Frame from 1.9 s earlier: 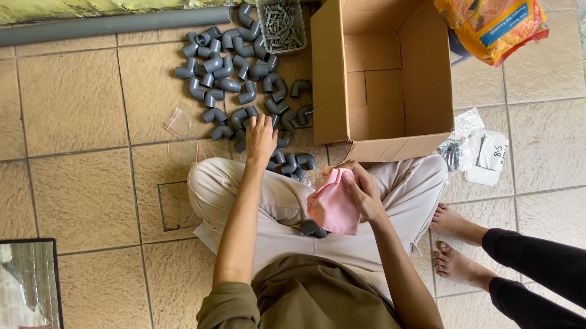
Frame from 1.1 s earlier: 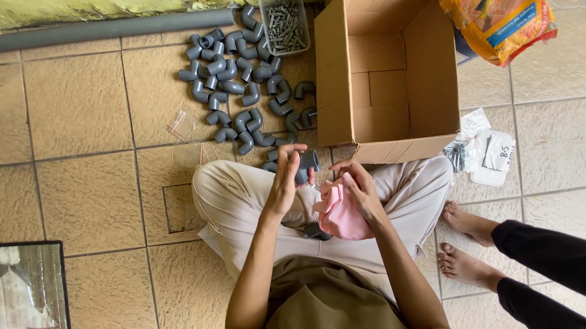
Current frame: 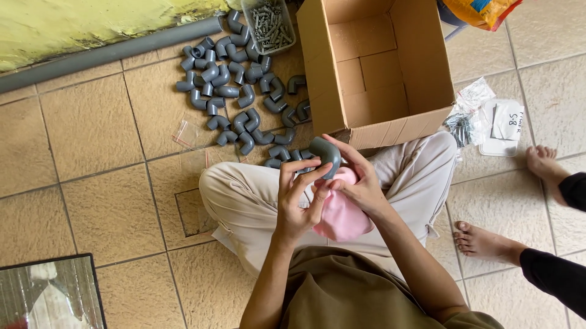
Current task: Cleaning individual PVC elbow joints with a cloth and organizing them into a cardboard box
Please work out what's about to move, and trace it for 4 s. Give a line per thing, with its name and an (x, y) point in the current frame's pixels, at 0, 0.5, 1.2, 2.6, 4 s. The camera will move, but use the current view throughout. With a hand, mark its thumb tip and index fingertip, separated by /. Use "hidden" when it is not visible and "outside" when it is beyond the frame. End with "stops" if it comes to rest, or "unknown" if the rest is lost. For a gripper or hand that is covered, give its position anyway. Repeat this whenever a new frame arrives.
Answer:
gray PVC elbow joint: (327, 154) (327, 164) (328, 160) (320, 188) hidden
pink cloth: (342, 209) (345, 201) (342, 202) (335, 200) (331, 190)
left hand: (334, 182)/(330, 166) (327, 178)/(319, 153) (321, 176)/(318, 148) (331, 194)/(325, 173) (318, 171)/(335, 183)
right hand: (330, 193)/(326, 139) (320, 195)/(321, 140) (323, 189)/(321, 138) (341, 162)/(337, 179) (322, 181)/(319, 182)

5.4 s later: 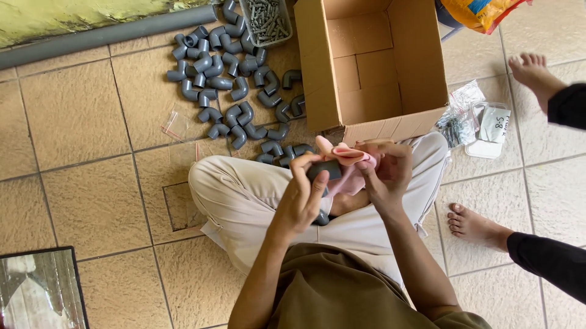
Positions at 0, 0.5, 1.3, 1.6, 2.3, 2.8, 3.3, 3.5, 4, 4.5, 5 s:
gray PVC elbow joint: (324, 170) (315, 171) (325, 178) (326, 191) (333, 174) (335, 164) (339, 175) (329, 169) (312, 162) (325, 169) (327, 177)
pink cloth: (349, 167) (332, 149) (341, 188) (338, 165) (339, 190) (349, 171) (334, 203) (337, 185) (347, 177) (354, 184) (342, 186)
left hand: (325, 175)/(320, 158) (323, 175)/(318, 164) (332, 175)/(329, 172) (324, 177)/(331, 164) (349, 186)/(332, 169) (320, 163)/(337, 187) (339, 185)/(338, 159) (328, 183)/(329, 162) (308, 168)/(310, 148) (331, 178)/(330, 161) (337, 177)/(330, 166)
right hand: (357, 164)/(375, 150) (340, 180)/(337, 174) (348, 155)/(360, 143) (335, 186)/(337, 162) (348, 147)/(338, 161) (333, 192)/(334, 178) (342, 146)/(335, 167) (350, 167)/(337, 163) (373, 137)/(353, 128) (379, 162)/(382, 155) (349, 174)/(339, 158)

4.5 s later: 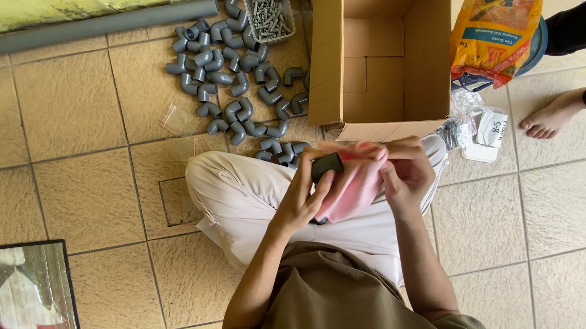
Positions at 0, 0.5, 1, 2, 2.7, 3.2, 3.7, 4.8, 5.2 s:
gray PVC elbow joint: (326, 166) (328, 174) (331, 186) (333, 165) (327, 158) (324, 156) (335, 173) (325, 161) (315, 153)
pink cloth: (354, 182) (342, 183) (341, 199) (337, 195) (340, 188) (350, 173) (335, 197) (337, 185) (362, 167)
left hand: (332, 175)/(331, 159) (338, 174)/(332, 164) (332, 165)/(335, 156) (346, 170)/(334, 158) (330, 166)/(319, 152) (332, 166)/(317, 146) (339, 178)/(338, 158) (340, 171)/(328, 155) (312, 161)/(303, 131)
right hand: (380, 161)/(382, 154) (350, 171)/(340, 156) (344, 164)/(336, 158) (350, 148)/(337, 150) (357, 138)/(345, 137) (374, 151)/(374, 135) (346, 151)/(337, 154) (340, 164)/(338, 154) (391, 136)/(377, 128)

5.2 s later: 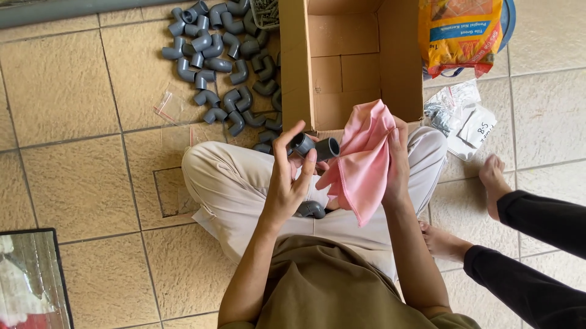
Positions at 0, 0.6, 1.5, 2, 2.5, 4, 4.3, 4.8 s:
gray PVC elbow joint: (314, 147) (320, 156) (335, 158) (338, 163) (334, 165) (337, 165) (332, 166) (321, 158)
pink cloth: (362, 161) (351, 173) (345, 175) (347, 145) (355, 160) (342, 155) (341, 153) (355, 172)
left hand: (311, 155)/(302, 124) (303, 151)/(316, 143) (337, 175)/(332, 148) (340, 166)/(340, 158) (321, 153)/(332, 155) (336, 161)/(340, 165) (336, 162)/(341, 159) (307, 154)/(322, 148)
right hand: (392, 130)/(377, 122) (375, 147)/(361, 138) (365, 148)/(354, 149) (358, 149)/(344, 144) (346, 169)/(348, 162) (350, 159)/(341, 156) (344, 151)/(339, 154) (370, 149)/(358, 141)

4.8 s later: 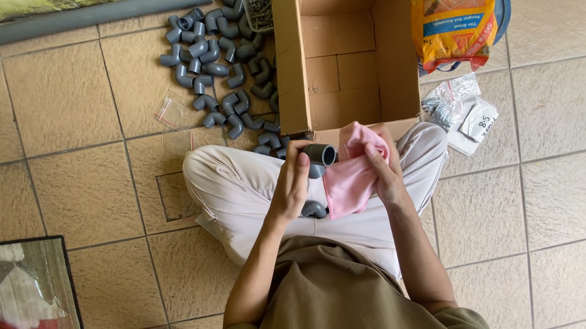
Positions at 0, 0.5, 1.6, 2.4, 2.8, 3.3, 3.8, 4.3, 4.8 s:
gray PVC elbow joint: (318, 158) (316, 164) (319, 160) (330, 159) (323, 152) (336, 152) (327, 154) (323, 160) (321, 153)
pink cloth: (353, 171) (353, 169) (345, 199) (348, 203) (332, 193) (347, 194) (338, 186) (333, 182) (350, 169)
left hand: (303, 155)/(318, 148) (305, 161)/(322, 154) (316, 162)/(316, 149) (340, 172)/(342, 147) (308, 155)/(319, 128) (349, 163)/(329, 119) (325, 161)/(326, 139) (313, 153)/(325, 141) (310, 152)/(318, 131)
right hand: (367, 147)/(355, 140) (334, 181)/(337, 166) (378, 176)/(334, 167) (353, 154)/(338, 168) (340, 167)/(340, 162) (351, 145)/(338, 150) (337, 158)/(338, 154) (334, 163)/(338, 153) (353, 159)/(366, 135)

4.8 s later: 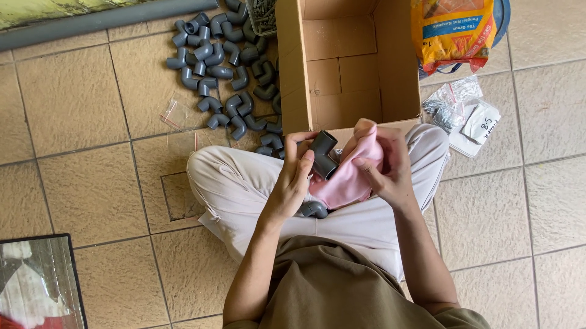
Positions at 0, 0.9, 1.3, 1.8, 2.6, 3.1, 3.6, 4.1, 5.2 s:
gray PVC elbow joint: (322, 154) (300, 157) (316, 159) (312, 161) (328, 154) (323, 155) (326, 150) (344, 159) (317, 162)
pink cloth: (351, 171) (358, 156) (357, 153) (341, 177) (335, 201) (350, 150) (361, 189) (348, 202) (342, 187)
left hand: (312, 153)/(320, 132) (286, 140)/(300, 133) (313, 158)/(305, 140) (321, 162)/(308, 151) (341, 165)/(324, 151) (321, 164)/(320, 141) (328, 163)/(333, 141) (347, 177)/(351, 139) (299, 142)/(330, 143)
right hand: (354, 161)/(367, 138) (371, 162)/(385, 151) (357, 177)/(374, 162) (335, 185)/(341, 166) (343, 155)/(340, 160) (353, 174)/(345, 167) (367, 173)/(371, 134) (358, 166)/(343, 128) (320, 183)/(336, 165)

